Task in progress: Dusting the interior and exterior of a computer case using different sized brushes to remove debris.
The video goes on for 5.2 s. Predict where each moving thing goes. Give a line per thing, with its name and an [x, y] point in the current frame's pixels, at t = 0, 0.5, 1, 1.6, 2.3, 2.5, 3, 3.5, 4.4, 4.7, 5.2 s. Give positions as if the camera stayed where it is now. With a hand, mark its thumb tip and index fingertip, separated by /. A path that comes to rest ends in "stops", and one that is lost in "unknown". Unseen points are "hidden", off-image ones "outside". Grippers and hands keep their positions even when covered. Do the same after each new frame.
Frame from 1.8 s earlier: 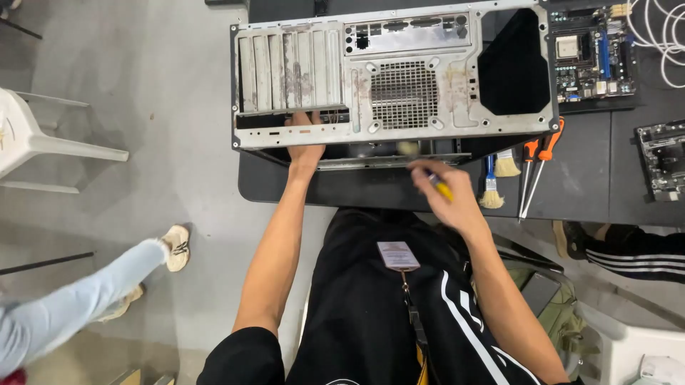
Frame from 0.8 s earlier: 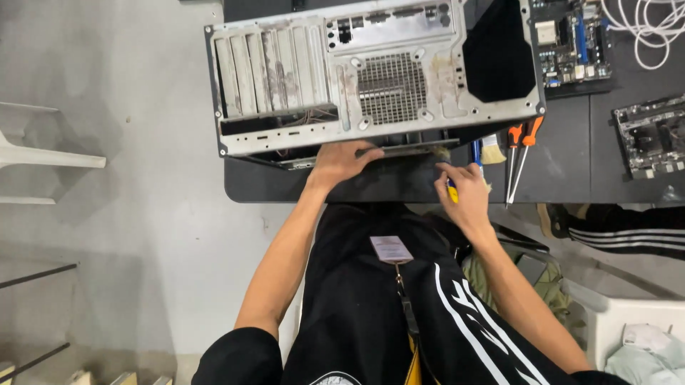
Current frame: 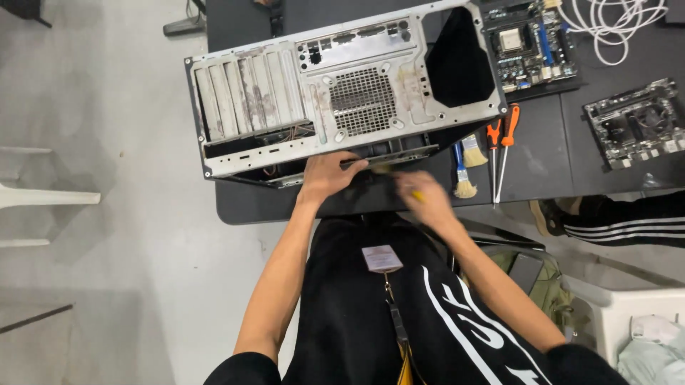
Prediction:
larger blue and yellow brush: [405, 184] [436, 189] [422, 179] [433, 166] [403, 180] [378, 185] [377, 179] [441, 171] [419, 175] [417, 173] [438, 172]
left hand: [368, 163]/[358, 162] [402, 172]/[402, 167] [403, 168]/[381, 158] [379, 162]/[381, 166] [406, 164]/[386, 166] [412, 170]/[385, 177] [418, 169]/[385, 165] [410, 164]/[383, 162] [410, 160]/[389, 156] [413, 164]/[391, 166] [412, 162]/[394, 160]
right hand: [396, 195]/[397, 187] [431, 185]/[422, 176] [417, 175]/[419, 170] [441, 159]/[427, 160] [407, 171]/[403, 174] [379, 174]/[375, 177] [376, 171]/[369, 175] [447, 166]/[441, 171] [414, 168]/[411, 172] [419, 162]/[416, 171] [440, 162]/[435, 172]

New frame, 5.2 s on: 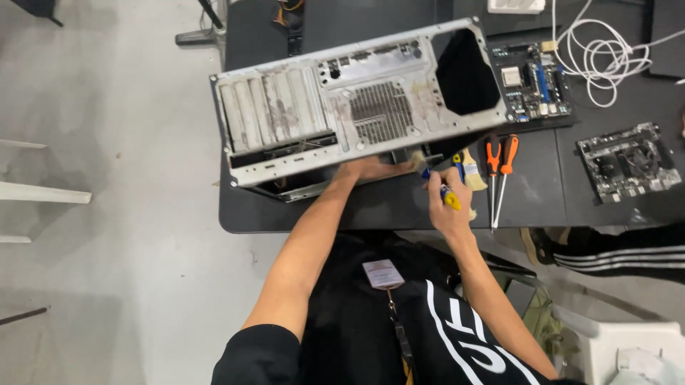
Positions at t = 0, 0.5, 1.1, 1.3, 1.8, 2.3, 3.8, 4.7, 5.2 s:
red and black computer case: [361, 109] [355, 113] [325, 118] [338, 114] [349, 116] [353, 112] [350, 116] [347, 113] [346, 111]
larger blue and yellow brush: [436, 182] [463, 179] [503, 206] [619, 159] [582, 80] [443, 46] [387, 77] [392, 59] [374, 64]
left hand: [412, 169]/[395, 169] [403, 180]/[398, 170] [384, 186]/[368, 173] [409, 178]/[395, 150] [454, 126]/[472, 128] [450, 129]/[451, 107] [384, 133]/[368, 110] [388, 140]/[368, 110] [391, 141]/[372, 108]
right hand: [438, 173]/[433, 182] [459, 176]/[459, 173] [488, 196]/[488, 212] [658, 149]/[611, 161] [593, 47]/[570, 80] [437, 27]/[445, 34] [372, 69]/[394, 80] [376, 54]/[397, 63] [357, 47]/[373, 67]

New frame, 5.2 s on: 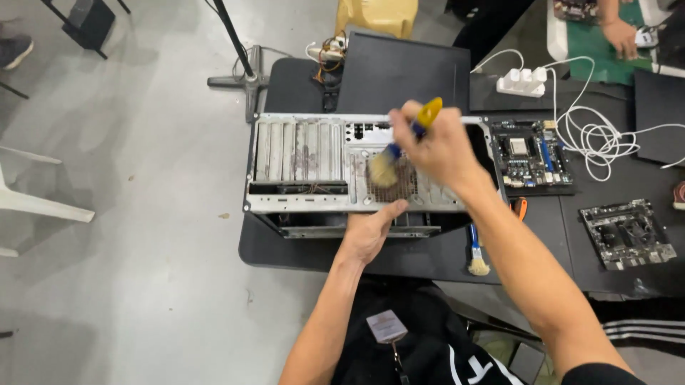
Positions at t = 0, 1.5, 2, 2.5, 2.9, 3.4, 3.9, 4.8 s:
larger blue and yellow brush: [405, 143] [527, 211] [512, 216] [577, 237] [571, 247] [541, 238] stops
wide wooden brush with green tip: [489, 225] [489, 225] [489, 225] [489, 225] [489, 225] [489, 225] [484, 208] [480, 91]
left hand: [410, 206]/[393, 172] [442, 221]/[451, 219] [493, 256]/[470, 207] [485, 223]/[493, 231] [434, 231]/[444, 230] [383, 279]/[378, 279] [394, 271]/[386, 265] [386, 96]/[358, 103]
right hand: [390, 127]/[401, 143] [461, 220]/[461, 213] [500, 216]/[483, 212] [536, 245]/[520, 224] [548, 235]/[550, 240] [539, 258]/[541, 245] [475, 224]/[482, 218] [464, 109]/[468, 107]

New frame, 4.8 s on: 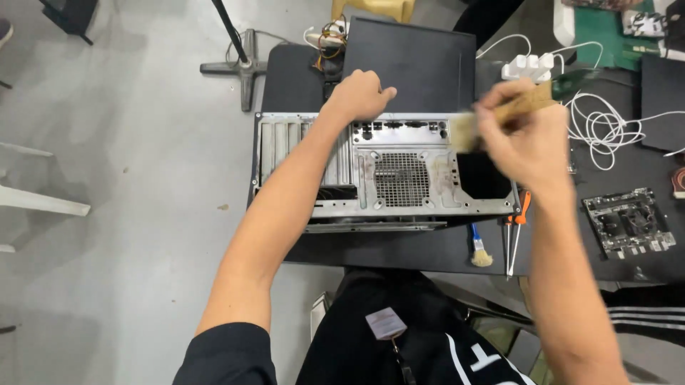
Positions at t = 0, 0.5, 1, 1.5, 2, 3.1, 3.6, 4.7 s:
red and black computer case: [385, 171] [386, 167] [384, 171] [382, 171] [375, 171] [351, 170] [411, 194] [401, 164]
wide wooden brush with green tip: [519, 107] [390, 146] [518, 101] [683, 113] outside [515, 231] outside [581, 245]
left hand: [395, 90]/[367, 98] [393, 94]/[373, 103] [386, 101]/[373, 111] [392, 99]/[376, 107] [391, 96]/[376, 103] [271, 139]/[271, 144] [295, 138]/[298, 134] [282, 172]/[295, 171]
right hand: [483, 110]/[487, 107] [397, 171]/[396, 170] [465, 126]/[467, 127] [472, 161]/[467, 155] [482, 207]/[481, 210] [472, 180]/[465, 178] [566, 161]/[542, 164] [504, 189]/[493, 197]

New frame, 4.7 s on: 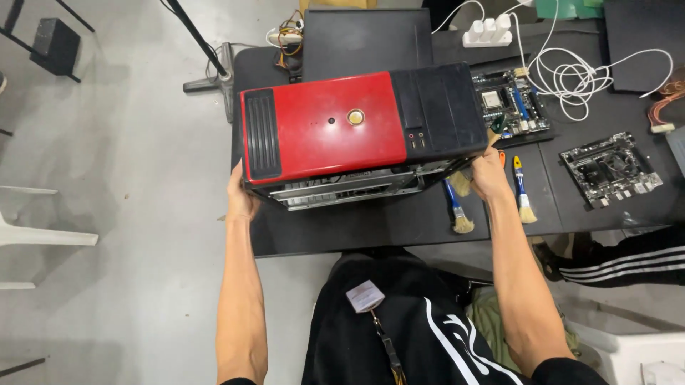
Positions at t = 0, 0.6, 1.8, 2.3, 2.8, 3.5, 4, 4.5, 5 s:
wide wooden brush with green tip: [482, 152] [466, 84] outside [487, 43] [486, 43] [484, 66] [481, 91] [510, 44] [552, 17]
black drive bay cover: [408, 101] [408, 101] [408, 101] [408, 101] [408, 101] [414, 92] [418, 90] [461, 50] [431, 151]
left hand: [243, 155]/[258, 153] [378, 48]/[363, 72] [410, 219]/[421, 225] [371, 158]/[384, 149] [366, 144]/[386, 143] [368, 123]/[393, 114] [362, 124]/[393, 111] [363, 121]/[404, 104] [383, 183]/[393, 165]
right hand: [471, 146]/[463, 155] [428, 85]/[416, 106] [493, 88]/[484, 78] [457, 85]/[454, 79] [450, 82]/[450, 75] [433, 100]/[432, 79] [409, 128]/[420, 80] [440, 97]/[449, 93] [461, 124]/[445, 130]

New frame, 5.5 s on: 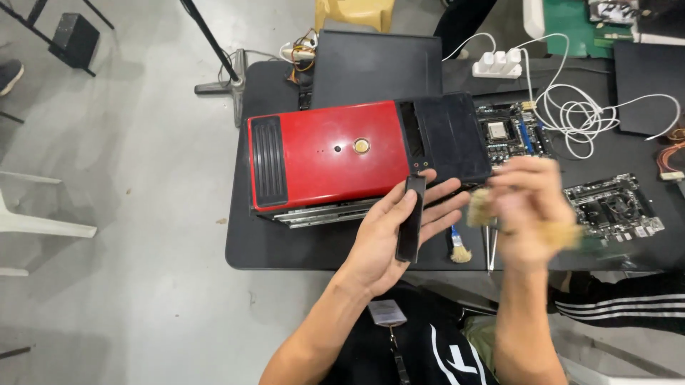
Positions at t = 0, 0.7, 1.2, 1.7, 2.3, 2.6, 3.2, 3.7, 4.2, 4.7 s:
larger blue and yellow brush: [541, 220] [541, 220] [541, 220] [541, 220] [541, 220] [541, 220] [542, 216] [670, 205] [607, 248] [590, 247]
wide wooden brush with green tip: [530, 222] [508, 244] [551, 269] [553, 290] [648, 208] [522, 212] [510, 206] stops
black drive bay cover: [410, 219] [414, 199] [416, 188] [429, 188] [411, 210] [412, 245] [384, 242] [445, 229] [446, 218] [437, 221]
left hand: [413, 190]/[435, 176] [410, 176]/[431, 149] [417, 173]/[441, 145] [427, 168]/[449, 147] [407, 192]/[420, 179] [398, 220]/[425, 221] [372, 219]/[395, 212] [412, 204]/[428, 191] [409, 188]/[427, 184] [401, 176]/[420, 174]
right hand: [500, 196]/[496, 185] [476, 206]/[459, 217] [473, 246]/[449, 252] [485, 271]/[459, 280] [586, 204]/[558, 220] [471, 213]/[485, 230] [522, 232]/[537, 230] [468, 221]/[476, 248] [467, 231]/[474, 254] [457, 225]/[468, 247]

